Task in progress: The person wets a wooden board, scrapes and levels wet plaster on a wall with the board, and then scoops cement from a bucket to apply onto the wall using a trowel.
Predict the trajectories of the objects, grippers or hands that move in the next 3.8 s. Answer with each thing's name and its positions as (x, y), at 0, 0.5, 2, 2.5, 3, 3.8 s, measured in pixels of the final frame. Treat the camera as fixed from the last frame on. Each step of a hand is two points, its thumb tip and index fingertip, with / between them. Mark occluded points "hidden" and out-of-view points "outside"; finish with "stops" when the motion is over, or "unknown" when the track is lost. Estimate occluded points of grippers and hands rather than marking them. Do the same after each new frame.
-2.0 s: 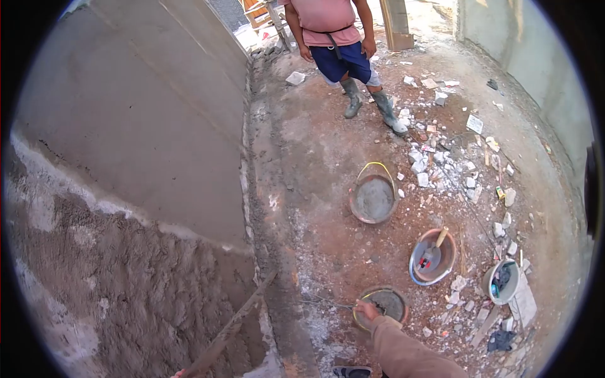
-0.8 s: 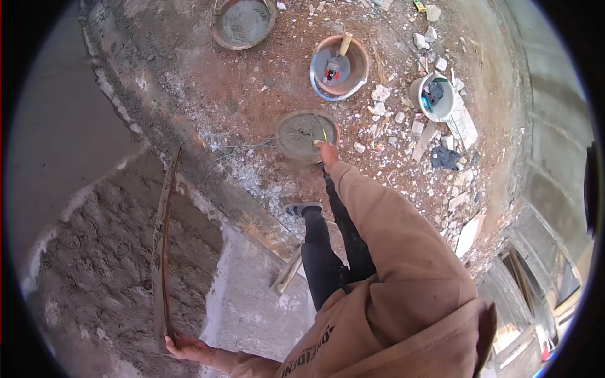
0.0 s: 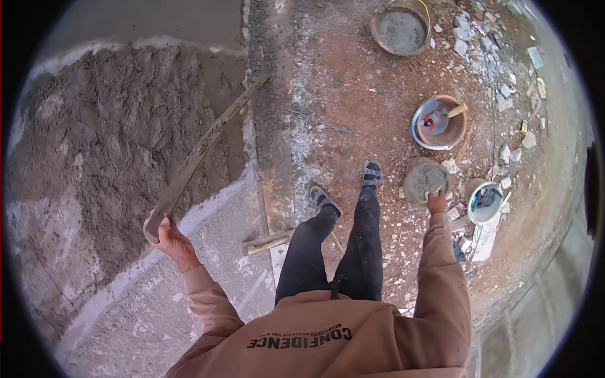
long wooden board: (201, 151) (171, 221) (152, 316) outside outside (244, 367)
left hand: (164, 222)/(153, 217) (182, 241)/(164, 240) (157, 321)/(160, 329) outside outside (245, 371)/(242, 373)
right hand: (431, 193)/(437, 189) (362, 162)/(364, 162) (295, 93)/(298, 94) (246, 208)/(246, 205) (272, 271)/(272, 268) (299, 319)/(302, 319)

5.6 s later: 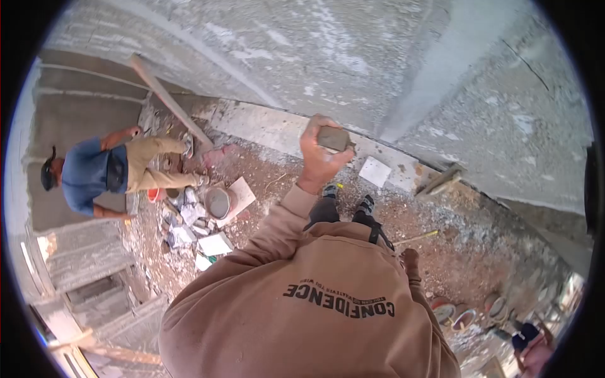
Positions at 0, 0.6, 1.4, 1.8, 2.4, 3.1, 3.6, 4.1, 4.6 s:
long wooden board: (335, 140) (295, 124) (510, 248) (547, 265) (548, 245) (508, 209) (512, 208) (521, 213) (519, 212)
left hand: (349, 146)/(337, 128) (307, 129)/(295, 114) (549, 221)/(559, 211) (574, 251)/(581, 240) (576, 247)/(576, 233) (486, 186)/(484, 186) (494, 188)/(489, 186) (504, 196)/(501, 194) (494, 186)/(489, 184)
right hand: (399, 252)/(401, 255) (410, 238)/(411, 234) (397, 310)/(395, 307) (495, 259)/(486, 255) (532, 247)/(529, 244) (522, 221)/(518, 219) (524, 220)/(521, 217) (532, 226)/(529, 222) (533, 224)/(530, 220)

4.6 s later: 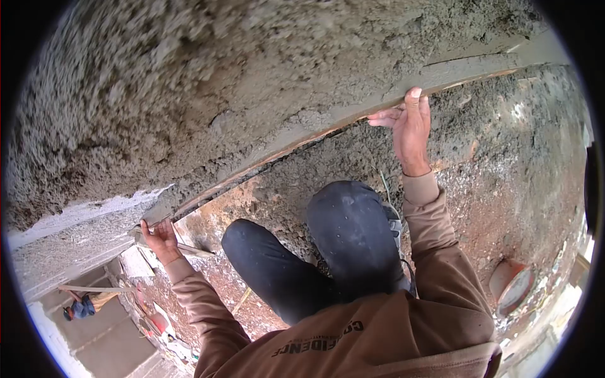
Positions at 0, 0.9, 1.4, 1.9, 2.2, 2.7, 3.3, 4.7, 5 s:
long wooden board: (307, 130) (348, 106) (383, 77) (381, 76) (389, 79) (423, 65) (390, 78) (270, 139) (262, 119)
left hand: (139, 219)/(150, 214) (147, 217)/(156, 207) (151, 213)/(158, 207) (154, 212)/(163, 204) (157, 212)/(165, 205) (168, 200)/(179, 191) (182, 202)/(190, 195) (148, 212)/(162, 204) (128, 214)/(141, 196)
right hand: (419, 87)/(403, 85) (457, 84)/(432, 78) (480, 63)/(460, 59) (476, 64)/(455, 66) (487, 57)/(467, 57) (533, 45)/(510, 45) (475, 63)/(457, 64) (512, 41)/(491, 32) (525, 39)/(514, 33)

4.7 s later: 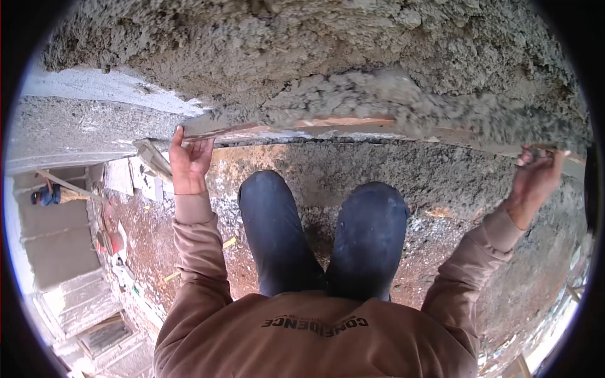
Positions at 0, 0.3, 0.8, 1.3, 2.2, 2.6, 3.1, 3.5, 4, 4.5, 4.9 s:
long wooden board: (364, 121) (358, 100) (271, 104) (319, 105) (522, 117) (527, 103) (546, 108) (289, 91) (348, 48) outside outside
left hand: (178, 128)/(194, 128) (178, 116)/(196, 106) (146, 137)/(166, 124) (136, 130)/(149, 124) (119, 130)/(141, 107) (129, 140)/(152, 132) (143, 121)/(174, 96) (132, 141)/(151, 124) (106, 118)/(124, 102) (75, 121)/(94, 102) (55, 142)/(72, 121)
right hand: (556, 150)/(545, 136) (566, 152)/(559, 143) (567, 144)/(559, 137) (567, 147)/(556, 138) unknown

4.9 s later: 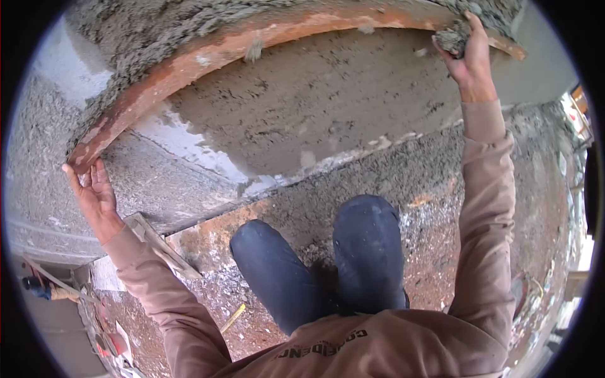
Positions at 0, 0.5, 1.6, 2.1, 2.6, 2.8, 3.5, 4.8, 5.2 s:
long wooden board: (279, 26) (334, 190) (350, 139) (398, 49) (385, 57) (404, 37) (391, 44) (323, 47) (419, 14)
left hand: (67, 167)/(81, 159) (195, 214)/(195, 213) (164, 194)/(178, 191) (159, 185)/(173, 175) (157, 201)/(166, 192) (154, 189)/(163, 179) (175, 201)/(169, 189) (101, 186)/(114, 186) (90, 142)/(105, 143)
right hand: (467, 14)/(452, 12) (409, 180)/(427, 181) (421, 118)/(414, 121) (480, 23)/(469, 34) (461, 30)/(450, 42) (480, 15)/(469, 24) (471, 12)/(462, 24) outside/(452, 8) unknown

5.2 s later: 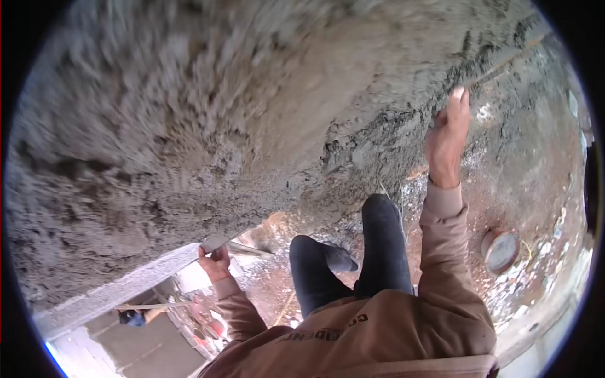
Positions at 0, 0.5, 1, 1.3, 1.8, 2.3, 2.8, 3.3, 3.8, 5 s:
long wooden board: (350, 170) (377, 139) (342, 204) (231, 316) (208, 353) (241, 359) (177, 375) (246, 284) (290, 189) (418, 102)
left hand: (200, 243)/(207, 238) (196, 238)/(204, 228) (165, 281)/(175, 270) (114, 350)/(115, 337) (167, 356)/(149, 348) (208, 371)/(177, 351) unknown
right hand: (462, 80)/(453, 74) (510, 49)/(496, 54) (480, 106)/(457, 106) (375, 229)/(358, 217) (378, 245)/(388, 232) (470, 287)/(468, 288) (350, 286)/(317, 287) (387, 221)/(360, 205) (401, 141)/(366, 137) (517, 48)/(500, 51)

